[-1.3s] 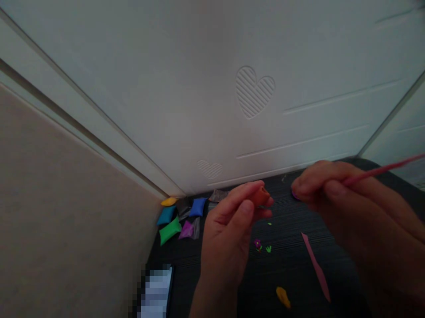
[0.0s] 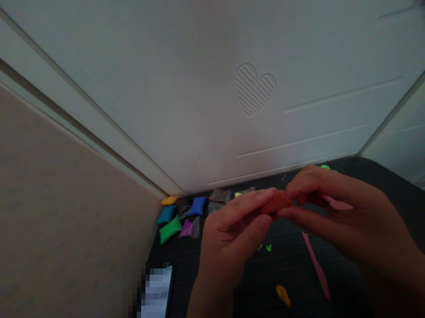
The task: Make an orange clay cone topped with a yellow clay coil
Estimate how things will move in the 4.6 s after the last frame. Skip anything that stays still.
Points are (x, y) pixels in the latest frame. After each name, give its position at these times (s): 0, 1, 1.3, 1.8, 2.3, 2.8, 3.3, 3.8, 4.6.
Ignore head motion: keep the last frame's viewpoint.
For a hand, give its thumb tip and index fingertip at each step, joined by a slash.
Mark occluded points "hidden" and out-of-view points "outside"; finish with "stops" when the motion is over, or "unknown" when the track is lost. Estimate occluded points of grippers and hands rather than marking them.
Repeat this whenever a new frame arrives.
orange clay cone: (275, 203) (274, 207) (273, 208) (271, 213) (269, 219) (271, 221) (268, 219) (269, 216) (270, 214)
pink plastic sculpting spatula: (327, 199) (333, 204) (336, 207) (336, 215) (335, 234) (332, 243) (331, 233) (330, 231) (329, 239)
left hand: (267, 217)/(271, 194) (262, 218)/(262, 201) (264, 218)/(262, 199) (258, 219)/(261, 202) (262, 228)/(265, 210) (263, 222)/(269, 212) (266, 226)/(268, 204) (265, 225)/(267, 206) (264, 225)/(267, 214)
right hand: (279, 214)/(286, 211) (280, 222)/(293, 214) (284, 224)/(291, 213) (286, 220)/(276, 211) (288, 221)/(279, 221) (285, 229)/(274, 224) (282, 228)/(274, 222) (285, 222)/(276, 222) (282, 220)/(275, 210)

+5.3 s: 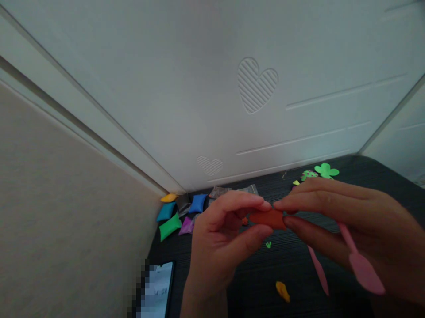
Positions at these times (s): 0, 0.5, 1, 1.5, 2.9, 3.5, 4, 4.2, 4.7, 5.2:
orange clay cone: (270, 218) (271, 217) (272, 216) (280, 216) (276, 206) (277, 207) (279, 202) (278, 204) (280, 203) (279, 207)
pink plastic sculpting spatula: (346, 235) (346, 234) (364, 218) (366, 206) (340, 211) (347, 209) (352, 205) (351, 206) (353, 204) (353, 208)
left hand: (269, 231)/(261, 202) (270, 231)/(267, 206) (269, 227)/(266, 204) (275, 223)/(274, 204) (271, 222)/(276, 196) (275, 220)/(281, 200) (273, 220)/(274, 198) (270, 219)/(276, 203) (269, 219)/(270, 200) (273, 226)/(266, 196)
right hand: (287, 223)/(274, 213) (286, 220)/(277, 212) (296, 222)/(288, 221) (297, 219)/(291, 210) (287, 219)/(282, 211) (290, 220)/(287, 212) (287, 215)/(288, 211) (286, 216)/(288, 210) (288, 216)/(287, 208) (289, 220)/(284, 209)

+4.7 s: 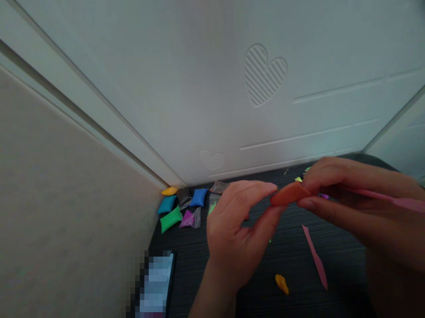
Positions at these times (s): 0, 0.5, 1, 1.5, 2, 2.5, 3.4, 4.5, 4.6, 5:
orange clay cone: (290, 194) (289, 198) (290, 199) (288, 199) (289, 199) (289, 200) (295, 203) (291, 200) stops
pink plastic sculpting spatula: (372, 194) (371, 198) (365, 208) (376, 211) (378, 216) (381, 225) (389, 235) (389, 238) (389, 238) (381, 241)
left hand: (276, 210)/(280, 190) (282, 217)/(277, 187) (282, 209)/(281, 191) (284, 213)/(286, 194) (285, 215)/(288, 197) (286, 217)/(287, 193) (287, 218)/(291, 205) (286, 220)/(290, 196) (285, 219)/(289, 194) (282, 216)/(288, 192)
right hand: (298, 207)/(298, 199) (299, 211)/(296, 199) (300, 216)/(297, 208) (299, 221)/(297, 208) (298, 221)/(297, 209) (296, 216)/(294, 207) (300, 224)/(298, 207) (311, 217)/(297, 209) (310, 223)/(298, 206) (299, 219)/(291, 204)

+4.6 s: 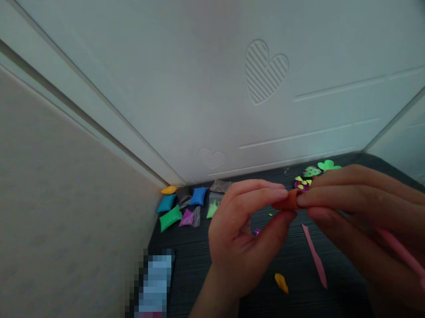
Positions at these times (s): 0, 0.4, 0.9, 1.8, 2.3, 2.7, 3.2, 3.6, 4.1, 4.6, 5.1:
orange clay cone: (290, 201) (289, 199) (279, 188) (289, 193) (287, 190) (289, 186) (288, 186) (279, 190) stops
pink plastic sculpting spatula: (394, 243) (385, 245) (399, 220) (375, 214) (364, 206) (354, 199) (351, 195) (348, 195) (352, 196) (353, 196) (357, 195)
left hand: (285, 220)/(290, 196) (282, 217)/(288, 194) (275, 208)/(274, 181) (278, 211)/(291, 187) (277, 207)/(288, 186) (276, 202)/(287, 186) (276, 202)/(286, 185) (279, 202)/(280, 187) (279, 203)/(280, 188) (282, 204)/(282, 187) (278, 202)/(282, 186)
right hand: (311, 225)/(298, 208) (300, 221)/(291, 206) (323, 209)/(303, 194) (297, 212)/(296, 203) (297, 209)/(300, 207) (292, 200)/(292, 201) (291, 197)/(289, 197) (290, 208)/(285, 197) (289, 203)/(287, 201) (291, 203)/(290, 199) (291, 201)/(290, 198)

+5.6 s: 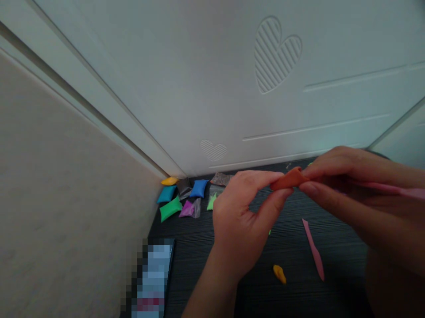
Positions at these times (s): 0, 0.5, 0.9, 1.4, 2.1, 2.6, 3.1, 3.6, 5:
orange clay cone: (289, 179) (291, 177) (284, 170) (289, 176) (288, 177) (290, 180) (292, 181) (290, 184) (277, 176)
pink plastic sculpting spatula: (382, 187) (381, 185) (380, 175) (375, 173) (362, 175) (370, 186) (376, 188) (371, 197) (348, 181)
left hand: (285, 194)/(289, 181) (281, 193)/(284, 178) (275, 182)/(287, 182) (266, 180)/(284, 173) (279, 194)/(283, 176) (281, 196)/(288, 178) (285, 197)/(289, 178) (283, 192)/(286, 180) (275, 185)/(266, 167)
right hand: (301, 192)/(298, 185) (302, 189)/(298, 180) (307, 183)/(301, 161) (303, 181)/(299, 181) (296, 188)/(293, 178) (299, 190)/(299, 184) (300, 195)/(298, 187) (301, 197)/(299, 191) (292, 189)/(288, 167)

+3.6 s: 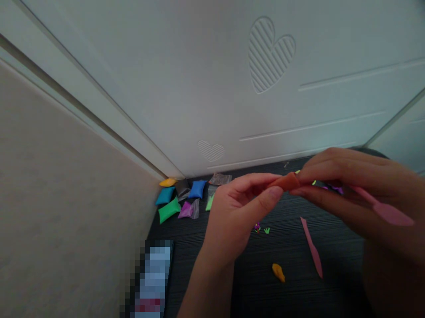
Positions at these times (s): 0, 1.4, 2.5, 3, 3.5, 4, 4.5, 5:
orange clay cone: (286, 183) (273, 175) (282, 176) stops
pink plastic sculpting spatula: (364, 194) (342, 179) (346, 175) (337, 174) (350, 179) (348, 183) (360, 182) (358, 181)
left hand: (279, 191)/(281, 179) (272, 184)/(262, 166) (278, 197)/(277, 168) (273, 194)/(282, 171) (274, 198)/(283, 174) (271, 196)/(283, 175) (273, 193)/(279, 182) (273, 194)/(274, 174)
right hand: (297, 196)/(295, 190) (288, 188)/(284, 166) (287, 191)/(284, 177) (285, 195)/(280, 160) (290, 193)/(292, 180) (288, 191)/(289, 180) (292, 191)/(294, 181) (290, 190)/(292, 182)

